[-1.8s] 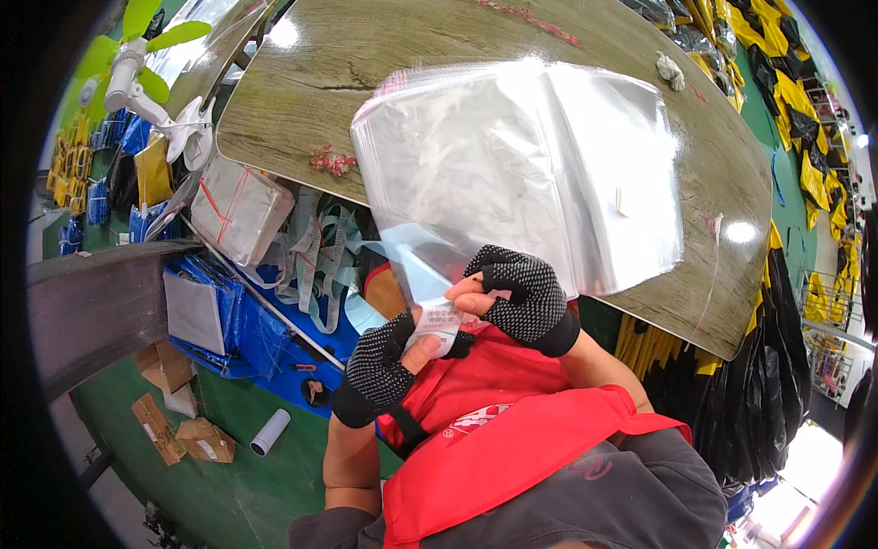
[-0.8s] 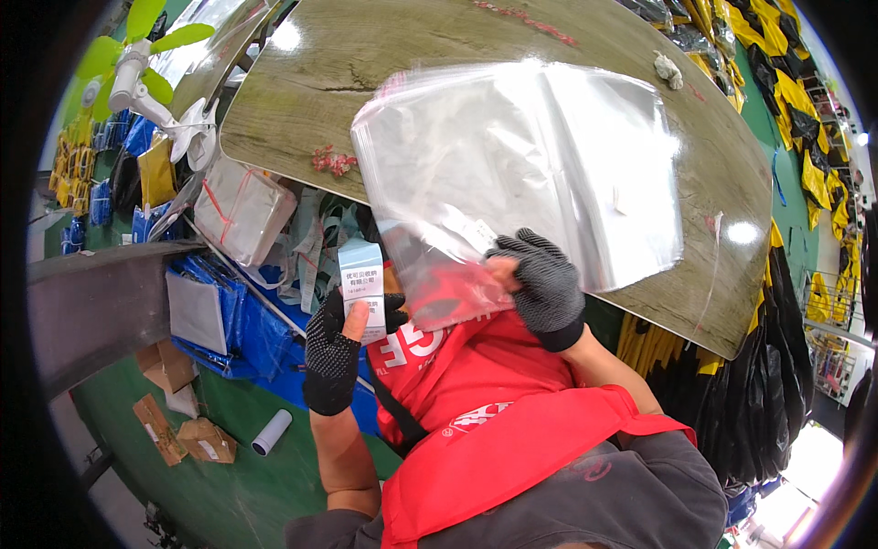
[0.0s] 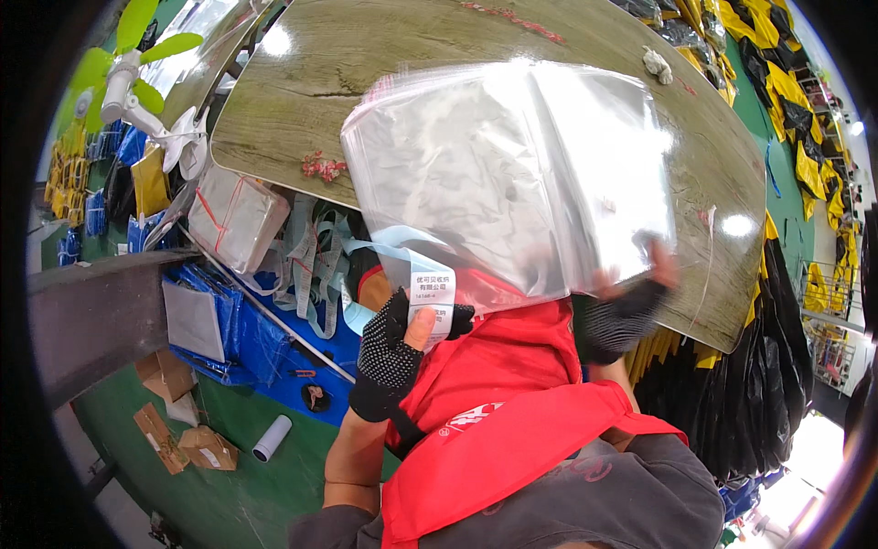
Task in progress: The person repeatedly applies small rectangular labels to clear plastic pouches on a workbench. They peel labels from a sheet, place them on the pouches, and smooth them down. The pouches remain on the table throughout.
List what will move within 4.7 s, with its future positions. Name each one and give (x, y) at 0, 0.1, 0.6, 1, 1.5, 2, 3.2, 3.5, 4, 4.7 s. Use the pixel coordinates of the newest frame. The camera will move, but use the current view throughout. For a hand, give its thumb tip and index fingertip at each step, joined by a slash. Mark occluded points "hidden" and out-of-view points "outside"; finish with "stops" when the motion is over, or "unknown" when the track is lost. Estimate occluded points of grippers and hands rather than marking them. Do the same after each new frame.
label strip with blue backing: (431, 296) (438, 301) (406, 298) (424, 328) (309, 312) (345, 304) (387, 270) (386, 280) (429, 292) (322, 309)
clear plastic pouch: (453, 185) (453, 185) (453, 185) (453, 185) (453, 185) (454, 197) (608, 172) stops
small white label: (432, 287) (440, 290) (407, 294) (428, 317) (467, 234) (470, 231) (615, 199) (615, 199) hidden hidden
small white label: hidden hidden hidden hidden (304, 303) (344, 292) (383, 263) (383, 274) (431, 284) (482, 199)
left hand: (427, 308)/(437, 291) (438, 311)/(443, 287) (403, 342)/(405, 318) (418, 349)/(433, 340) (308, 320)/(314, 298) (348, 311)/(357, 289) (391, 278)/(394, 251) (390, 288)/(394, 258) (434, 320)/(435, 293) (306, 341)/(309, 333)
right hand: (596, 264)/(644, 235) (468, 302)/(487, 245) (469, 262)/(478, 242) (445, 321)/(433, 303) (470, 276)/(474, 253) (482, 271)/(484, 262) (686, 130)/(689, 118) (656, 60)/(660, 63) (449, 298)/(441, 267) (484, 219)/(496, 217)

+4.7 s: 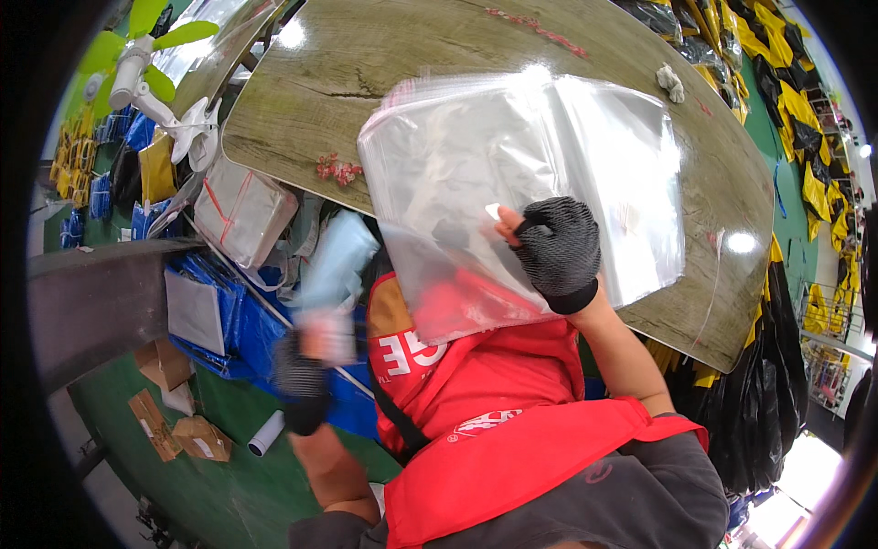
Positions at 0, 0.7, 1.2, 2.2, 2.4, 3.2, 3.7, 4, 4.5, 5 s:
label strip with blue backing: (329, 316) (401, 312) (439, 306) (301, 323) (331, 317) (366, 301) (425, 265) (430, 264) (449, 298) (435, 323)
clear plastic pouch: (466, 199) (468, 201) (627, 197) (622, 191) (622, 191) (622, 191) (622, 191) (622, 191) hidden hidden
clear plastic pouch: hidden hidden (468, 202) (468, 202) (467, 205) (471, 204) (473, 201) (498, 191) (621, 195) (621, 195)
small white label: (495, 211) (496, 231) (633, 205) (622, 212) (622, 212) hidden hidden hidden hidden hidden
small white label: hidden (398, 303) (440, 302) (492, 244) (497, 240) (498, 242) (494, 245) hidden hidden hidden
small white label: hidden hidden hidden hidden (327, 309) (363, 292) (427, 257) (430, 256) (457, 290) (443, 323)
left hand: (313, 347)/(314, 338) (386, 309)/(410, 285) (429, 306)/(448, 287) (301, 323)/(309, 302) (324, 320)/(332, 298) (358, 307)/(369, 278) (417, 275)/(422, 252) (421, 275)/(426, 255) (441, 316)/(443, 282) (434, 343)/(437, 328)
right hand: (499, 234)/(510, 232) (510, 278)/(507, 266) (608, 310)/(642, 276) (492, 289)/(496, 263) (496, 292)/(494, 274) (492, 311)/(499, 301) (543, 274)/(548, 265) (574, 289)/(575, 275) (466, 315)/(476, 264) (460, 338)/(449, 308)

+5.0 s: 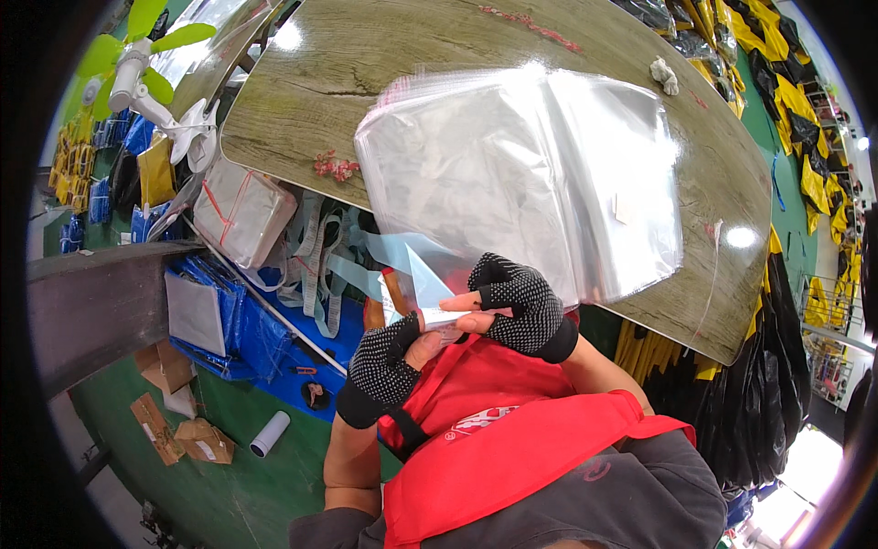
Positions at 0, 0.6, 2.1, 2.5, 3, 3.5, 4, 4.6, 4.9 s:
label strip with blue backing: (434, 314) (442, 334) (161, 327) (431, 296) (436, 299) (356, 308) (342, 298) (399, 274) (389, 282)
clear plastic pouch: (464, 189) (464, 189) (463, 199) (637, 198) (616, 185) (616, 185) (616, 185) hidden hidden
clear plastic pouch: hidden hidden hidden (467, 194) (467, 194) (467, 194) (467, 196) (611, 190) (622, 187)
small white label: (442, 314) (456, 336) (487, 216) (637, 193) hidden hidden hidden hidden hidden
small white label: hidden hidden hidden (430, 294) (439, 301) (486, 208) (486, 227) (609, 187) hidden
small white label: hidden hidden hidden hidden hidden hidden (340, 294) (401, 268) (389, 276)
left hand: (433, 335)/(436, 320) (442, 352)/(443, 339) (139, 349)/(124, 326) (418, 305)/(426, 297) (440, 341)/(435, 319) (343, 326)/(343, 312) (337, 308)/(344, 290) (391, 284)/(399, 263) (383, 294)/(395, 270)
right hand: (459, 328)/(448, 298) (466, 340)/(464, 324) (488, 275)/(490, 265) (650, 271)/(676, 250) (453, 331)/(446, 304) (492, 235)/(500, 231) (491, 279)/(494, 267) (617, 273)/(625, 235) (662, 266)/(670, 256)

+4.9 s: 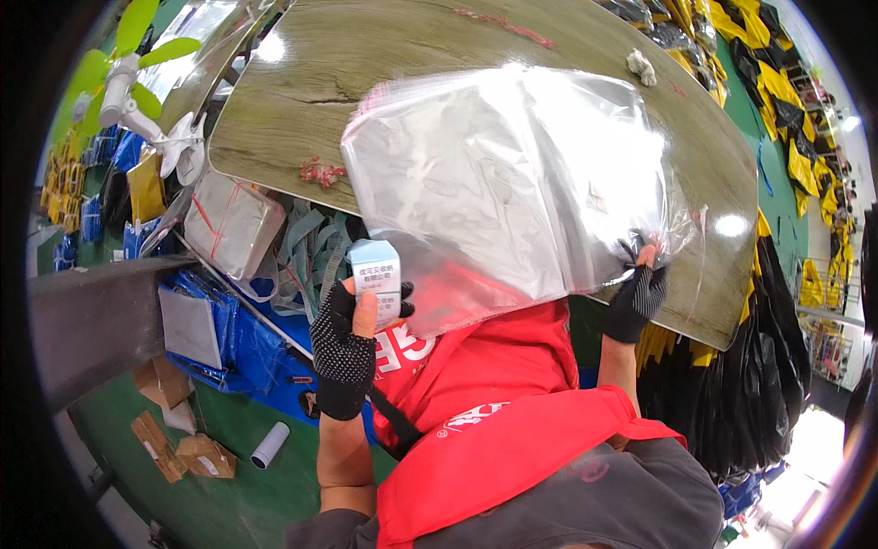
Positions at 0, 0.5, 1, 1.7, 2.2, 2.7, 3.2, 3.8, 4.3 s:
label strip with blue backing: (377, 281) (410, 319) (425, 326) (343, 304) (369, 298) (392, 315) (397, 310) (363, 332) (313, 344)
clear plastic pouch: (453, 192) (453, 192) (453, 192) (450, 196) (594, 172) stops
small white label: (377, 276) (418, 317) (434, 299) (465, 230) hidden hidden hidden hidden hidden
small white label: hidden hidden hidden (343, 300) (368, 294) (392, 298) (416, 302) hidden hidden
left hand: (372, 293)/(382, 270) (411, 336)/(412, 322) (417, 342)/(416, 319) (337, 315)/(344, 293) (359, 305)/(370, 282) (407, 341)/(414, 321) (366, 363)/(377, 312) (365, 347)/(362, 333) (308, 338)/(317, 338)
right hand: (648, 253)/(655, 243) (432, 326)/(420, 297) (454, 283)/(453, 274) (480, 280)/(482, 264) (666, 244)/(685, 232) (439, 325)/(400, 291) (434, 311)/(413, 263) (373, 334)/(366, 310) (301, 314)/(312, 309)

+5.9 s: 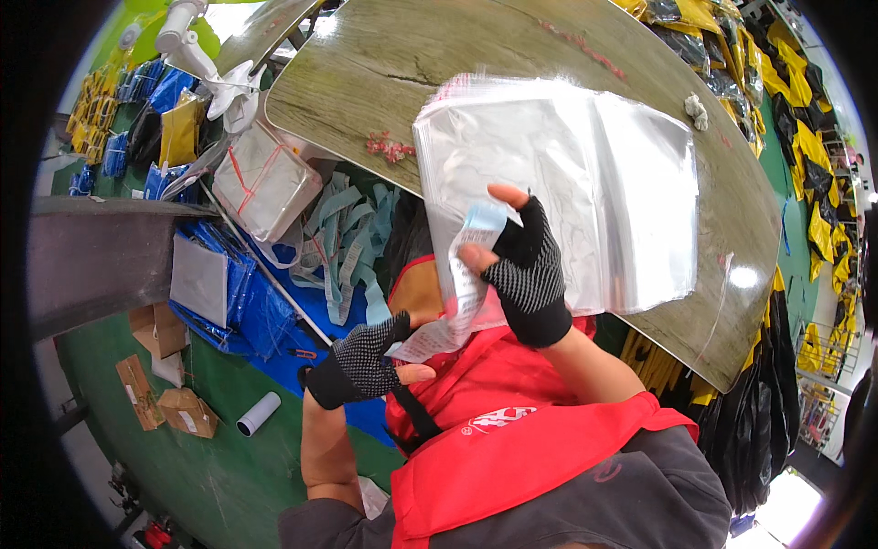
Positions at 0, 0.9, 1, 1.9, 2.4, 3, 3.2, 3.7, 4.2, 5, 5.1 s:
label strip with blue backing: (460, 299) (470, 320) (474, 325) (414, 301) (397, 288) (478, 296) (467, 322) (360, 301) (430, 289) (475, 317) (384, 284)
clear plastic pouch: (510, 192) (510, 192) (510, 192) (510, 192) (514, 202) (653, 206) (653, 206) (653, 206) hidden hidden hidden
clear plastic pouch: hidden hidden hidden hidden hidden (518, 196) (518, 196) (518, 196) (556, 194) (650, 204) (650, 204)
small white label: (476, 242) (474, 308) (478, 315) (514, 254) (531, 225) hidden hidden hidden hidden hidden hidden
small white label: hidden hidden hidden hidden (399, 289) (480, 285) (473, 305) (524, 239) (586, 224) hidden hidden
small white label: hidden hidden hidden hidden hidden hidden hidden (360, 296) (429, 284) (501, 279) (545, 226)
left hand: (433, 362)/(428, 326) (475, 333)/(481, 324) (474, 333)/(478, 325) (412, 290)/(424, 284) (393, 288)/(406, 276) (473, 326)/(474, 302) (466, 330)/(469, 318) (354, 298)/(364, 288) (421, 286)/(438, 273) (442, 324)/(436, 317) (365, 306)/(357, 301)
right hand: (463, 251)/(486, 199) (492, 324)/(479, 301) (500, 310)/(490, 292) (497, 303)/(517, 229) (536, 273)/(536, 259) (488, 313)/(494, 288) (487, 323)/(490, 297) (513, 294)/(522, 265) (630, 265)/(626, 261) (523, 280)/(529, 271) (539, 243)/(549, 241)

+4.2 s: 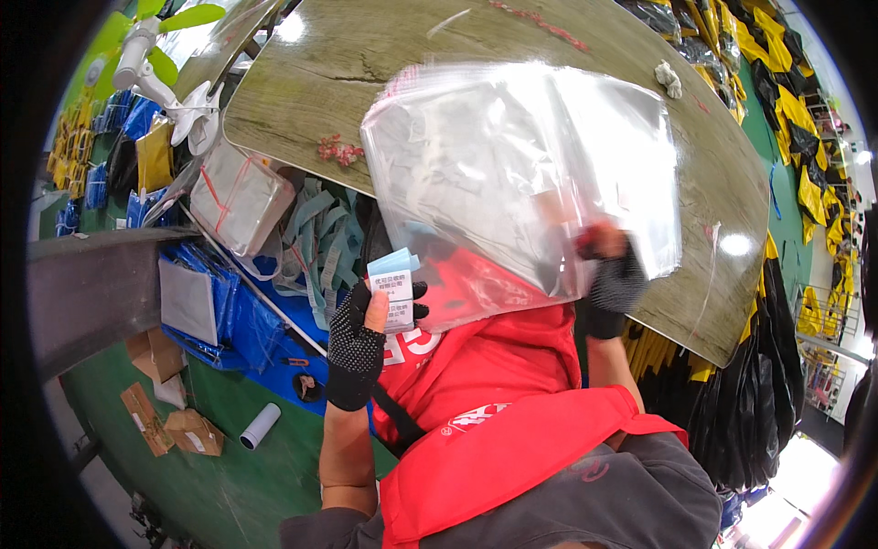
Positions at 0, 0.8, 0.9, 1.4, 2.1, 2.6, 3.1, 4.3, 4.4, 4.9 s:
label strip with blue backing: (392, 291) (445, 314) (351, 289) (366, 316) (413, 267) (445, 305) (355, 301) (441, 303) (440, 315) (327, 310)
clear plastic pouch: (514, 178) (620, 179) (620, 179) (620, 179) hidden hidden hidden hidden hidden hidden
clear plastic pouch: hidden (469, 185) (469, 185) (471, 189) (507, 179) (621, 179) (621, 179) hidden hidden hidden
small white label: (391, 285) (465, 273) (507, 213) (489, 222) hidden hidden hidden hidden hidden hidden
small white label: hidden hidden hidden (359, 305) (411, 263) (451, 296) (483, 231) hidden hidden hidden
small white label: hidden hidden hidden hidden hidden hidden (354, 294) (444, 284) (443, 296) (482, 231)
left hand: (381, 289)/(400, 273) (411, 324)/(407, 317) (334, 313)/(328, 308) (344, 306)/(364, 298) (402, 270)/(411, 243) (447, 323)/(455, 300) (352, 303)/(358, 285) (438, 330)/(446, 308) (441, 336)/(448, 313) (328, 316)/(332, 296)
right hand: (604, 246)/(600, 242) (488, 272)/(494, 263) (503, 232)/(514, 229) (498, 269)/(497, 259) (589, 235)/(578, 236) (463, 309)/(465, 276) (483, 269)/(490, 233) (460, 315)/(460, 279) (463, 314)/(466, 288) (482, 278)/(488, 264)

